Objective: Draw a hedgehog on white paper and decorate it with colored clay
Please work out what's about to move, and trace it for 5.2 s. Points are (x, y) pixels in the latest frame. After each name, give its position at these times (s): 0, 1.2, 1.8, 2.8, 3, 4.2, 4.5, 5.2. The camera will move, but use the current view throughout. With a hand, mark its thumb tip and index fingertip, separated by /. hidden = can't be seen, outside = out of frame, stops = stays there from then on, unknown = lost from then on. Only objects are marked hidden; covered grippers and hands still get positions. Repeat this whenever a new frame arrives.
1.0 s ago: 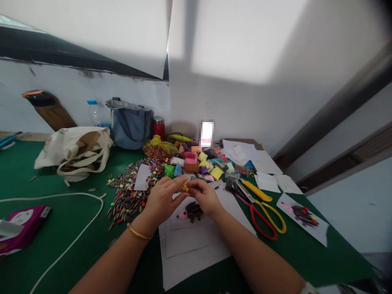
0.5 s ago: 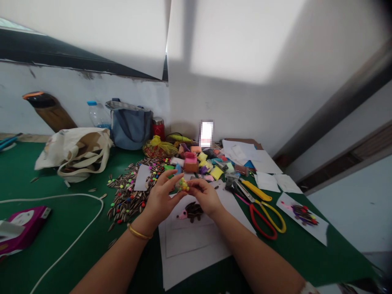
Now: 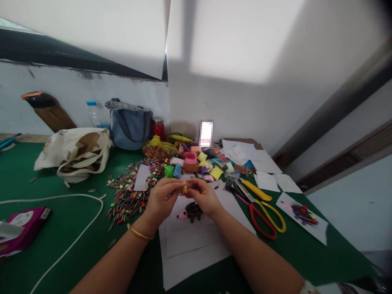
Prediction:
left hand: (182, 188)/(186, 186) (196, 204)/(202, 186) (191, 196)/(189, 189) (182, 196)/(182, 195) (182, 195)/(181, 195) (182, 198)/(181, 200) stops
right hand: (187, 190)/(186, 183) (319, 192)/(313, 188) (285, 193)/(278, 188) (208, 197)/(205, 193) (208, 197)/(206, 195) (213, 182)/(211, 175) (209, 182)/(207, 179) (226, 163)/(226, 162)

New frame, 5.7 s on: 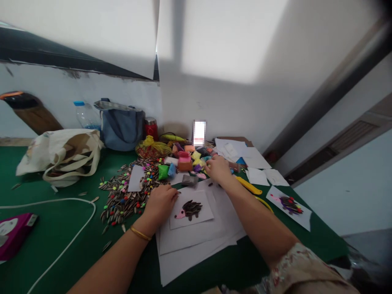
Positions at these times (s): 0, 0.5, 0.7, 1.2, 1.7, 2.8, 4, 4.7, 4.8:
small clear bag of purple clay: hidden (182, 184) (184, 185) (186, 187) (188, 192) (185, 191) (188, 188) stops
left hand: (176, 196)/(176, 197) (184, 190)/(183, 187) (184, 190)/(183, 191) (183, 192)/(183, 192) (184, 198)/(187, 195) (186, 193)/(184, 188) stops
right hand: (206, 165)/(208, 165) (181, 193)/(182, 196) (185, 191)/(187, 195) (182, 206)/(187, 178) (184, 199)/(185, 189) (188, 191)/(186, 192) (189, 190)/(186, 188) (186, 198)/(184, 182) (188, 194)/(184, 184)

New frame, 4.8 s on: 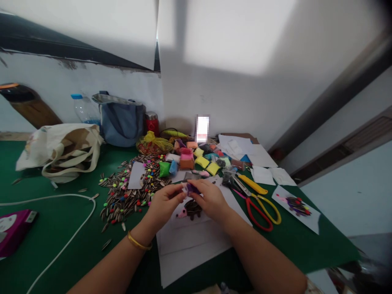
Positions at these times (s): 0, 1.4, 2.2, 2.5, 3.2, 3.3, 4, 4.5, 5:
small clear bag of purple clay: (190, 189) (188, 193) (187, 186) (186, 187) (217, 171) stops
lump of purple clay: hidden hidden (178, 191) (178, 192) (170, 181) (171, 181) hidden hidden hidden
left hand: (186, 194)/(188, 187) (186, 195)/(188, 192) (181, 191)/(182, 191) (179, 187)/(181, 183) (171, 179)/(175, 178) (173, 179)/(175, 174) (191, 196)/(195, 189) unknown
right hand: (190, 193)/(186, 182) (191, 193)/(185, 195) (193, 188)/(190, 186) (194, 186)/(189, 185) (214, 174)/(212, 174) (218, 173)/(216, 172) (183, 209)/(180, 182) (162, 270)/(151, 213) (164, 270)/(152, 216)

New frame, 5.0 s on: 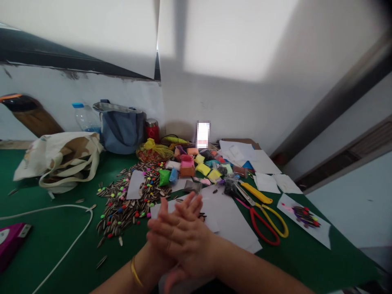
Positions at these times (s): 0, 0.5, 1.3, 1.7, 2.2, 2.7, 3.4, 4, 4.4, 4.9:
left hand: (160, 194)/(185, 184) (160, 196)/(191, 188) (148, 189)/(178, 181) (151, 190)/(180, 182) (189, 206)/(192, 206) (189, 205)/(194, 212) (189, 207)/(188, 209) (190, 209)/(191, 207) (189, 206)/(186, 212) (187, 205)/(189, 209)
right hand: outside/(150, 233) (165, 286)/(155, 226) (170, 272)/(162, 219) (176, 236)/(166, 218) (192, 210)/(189, 192) (188, 210)/(185, 205) (189, 209)/(184, 204) (190, 209)/(185, 210) (189, 210)/(187, 210) (189, 208)/(186, 206)

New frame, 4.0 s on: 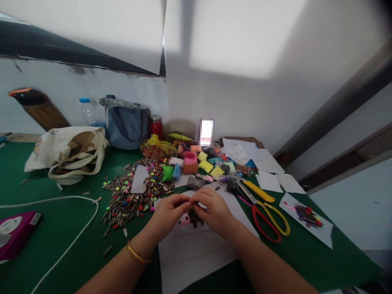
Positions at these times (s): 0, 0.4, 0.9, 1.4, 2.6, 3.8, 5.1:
lump of purple clay: (190, 202) (188, 202) (188, 200) (185, 197) (173, 191) hidden (175, 192)
small strip of purple clay: hidden hidden hidden (192, 196) hidden hidden (183, 203)
left hand: (193, 203)/(194, 202) (192, 201)/(189, 207) (190, 199)/(192, 204) (186, 194)/(188, 196) (163, 185)/(176, 182) (157, 186)/(182, 184) (159, 183)/(179, 182)
right hand: (193, 204)/(189, 204) (192, 204)/(190, 205) (192, 203)/(189, 201) (194, 198)/(189, 195) (167, 238)/(162, 214) (166, 265)/(164, 208) (188, 206)/(185, 202)

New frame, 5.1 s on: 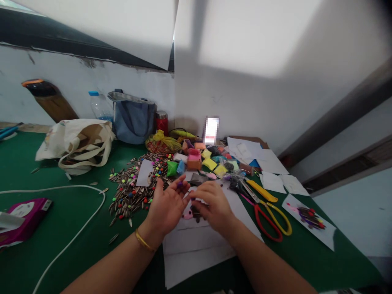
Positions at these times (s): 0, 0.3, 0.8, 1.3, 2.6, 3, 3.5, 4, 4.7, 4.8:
lump of purple clay: (180, 186) (183, 191) hidden hidden (190, 195) (195, 196) stops
small strip of purple clay: (187, 197) (205, 194) (197, 203) stops
left hand: (164, 177)/(184, 177) (188, 191)/(187, 190) (193, 207)/(194, 206) (192, 207)/(194, 207) (190, 189)/(193, 194) (198, 196)/(200, 198) (200, 197)/(201, 203) (198, 195)/(197, 201) (198, 197)/(197, 200) (198, 198)/(197, 200)
right hand: (193, 200)/(190, 196) (208, 194)/(204, 192) (202, 202)/(198, 202) (201, 204)/(197, 203) (203, 195)/(196, 185) (196, 201)/(192, 195) (196, 200)/(194, 198) stops

